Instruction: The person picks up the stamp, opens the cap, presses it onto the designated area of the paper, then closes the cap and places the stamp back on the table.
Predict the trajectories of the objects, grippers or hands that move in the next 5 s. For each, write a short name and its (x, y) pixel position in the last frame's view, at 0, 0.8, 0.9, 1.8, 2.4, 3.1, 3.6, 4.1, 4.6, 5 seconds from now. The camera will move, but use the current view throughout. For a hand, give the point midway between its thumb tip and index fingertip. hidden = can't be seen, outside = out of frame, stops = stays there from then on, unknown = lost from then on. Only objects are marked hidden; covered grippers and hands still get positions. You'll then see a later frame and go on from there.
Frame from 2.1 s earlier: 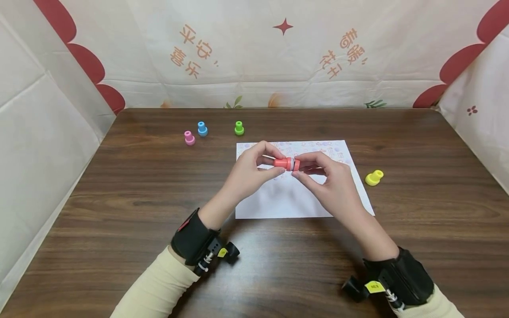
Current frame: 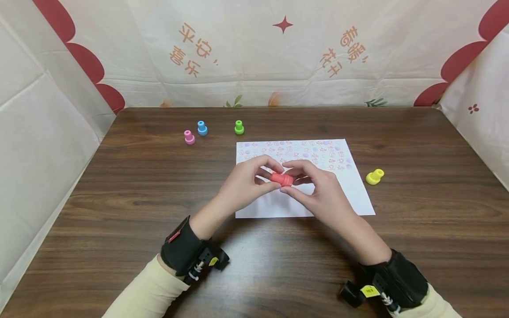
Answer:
red stamp: (281, 178) (316, 161) (319, 159) (363, 145) (394, 143) (399, 158) (394, 164) (388, 172) (387, 175) (389, 171)
pink stamp: (189, 137) (189, 137) (189, 137) (189, 137) (189, 137) (189, 137) (189, 135) (189, 139) (194, 138) (206, 130)
left hand: (289, 179) (241, 152) (236, 150) (198, 128) (196, 130) (200, 130) (201, 135) (198, 137) (201, 134) (211, 129)
right hand: (291, 178) (323, 165) (327, 162) (371, 148) (399, 145) (403, 164) (400, 169) (394, 176) (399, 172) (396, 156)

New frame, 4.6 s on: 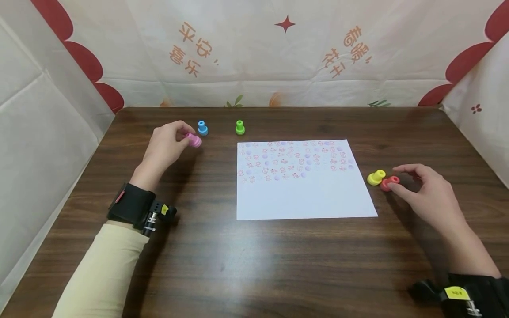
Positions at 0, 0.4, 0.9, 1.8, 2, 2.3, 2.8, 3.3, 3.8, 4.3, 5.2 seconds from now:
pink stamp: (194, 140) (207, 134) (229, 130) (263, 160) (268, 167) (268, 169) (269, 171) (255, 159) (252, 158) (265, 156) (307, 159)
pink stamp cap: hidden hidden hidden hidden hidden hidden (276, 170) (301, 154) (324, 159) (334, 164) (344, 165)
left hand: (201, 136) (211, 131) (233, 132) (266, 163) (271, 169) (272, 172) (272, 172) (257, 159) (255, 156) (268, 154) (312, 158)
right hand: (401, 177) (399, 161) (354, 149) (287, 164) (280, 169) (278, 173) (281, 173) (307, 157) (328, 162) (338, 168) (347, 168)

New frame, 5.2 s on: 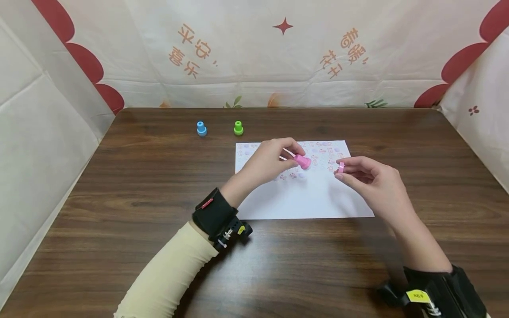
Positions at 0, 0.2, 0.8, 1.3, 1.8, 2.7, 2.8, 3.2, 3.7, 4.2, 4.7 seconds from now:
pink stamp: (303, 162) (307, 164) (310, 169) (311, 172) (313, 171) stops
left hand: (309, 161) (314, 162) (321, 167) stops

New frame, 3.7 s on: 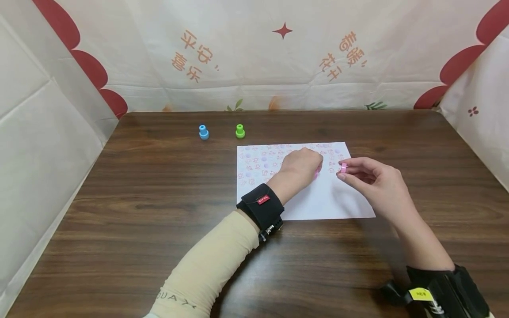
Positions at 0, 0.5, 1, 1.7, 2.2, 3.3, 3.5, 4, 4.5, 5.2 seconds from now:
pink stamp: (317, 174) (317, 174) (316, 174) (307, 160) (290, 172) (290, 183) (292, 182) (305, 171) (327, 160) (393, 149)
pink stamp cap: (343, 169) (343, 170) (343, 170) (340, 170) (315, 174) (300, 183) (301, 182) hidden hidden hidden
left hand: (323, 173) (323, 172) (323, 172) (319, 163) (301, 173) (299, 185) (301, 184) (298, 174) (275, 165) (251, 153)
right hand: (347, 172) (347, 173) (348, 173) (344, 174) (319, 178) (304, 188) (305, 187) (315, 174) (338, 161) (397, 149)

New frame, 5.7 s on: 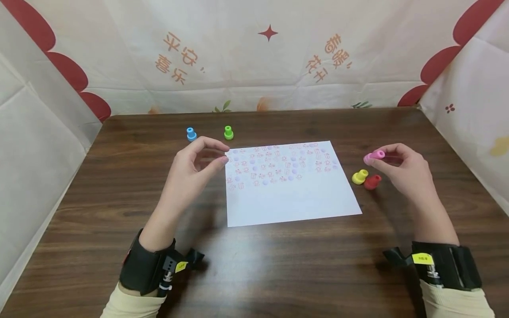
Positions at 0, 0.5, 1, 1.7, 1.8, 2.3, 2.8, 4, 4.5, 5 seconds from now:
pink stamp: (375, 156) (373, 162) (372, 166) stops
left hand: (234, 154) (234, 154) (233, 154) (231, 149) (231, 148) (219, 148) (206, 155) (199, 172) unknown
right hand: (381, 155) (379, 161) (379, 164) (379, 159) (379, 157) (343, 136) (289, 129) (230, 131) stops

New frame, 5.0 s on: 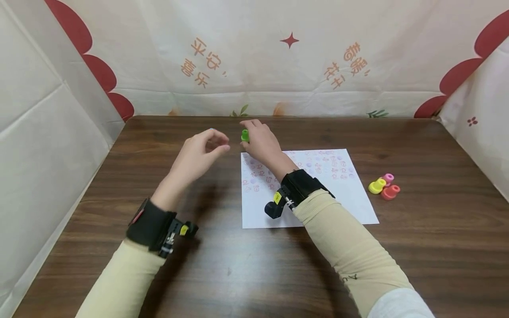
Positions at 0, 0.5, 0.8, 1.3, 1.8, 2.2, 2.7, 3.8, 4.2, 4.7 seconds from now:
green stamp: (245, 136) (245, 136) (245, 136) (245, 136) (245, 138) (242, 140) (248, 138) (270, 197) (273, 203) (250, 192)
green stamp cap: hidden hidden hidden hidden hidden hidden hidden (278, 197) (282, 203) (330, 193)
left hand: (236, 144) (249, 131) (251, 132) (254, 132) (256, 137) (251, 137) (255, 136) (273, 196) (274, 204) (254, 194)
right hand: (249, 133) (253, 134) (257, 137) (267, 152) (268, 157) (269, 155) (277, 147) (285, 198) (292, 203) (338, 196)

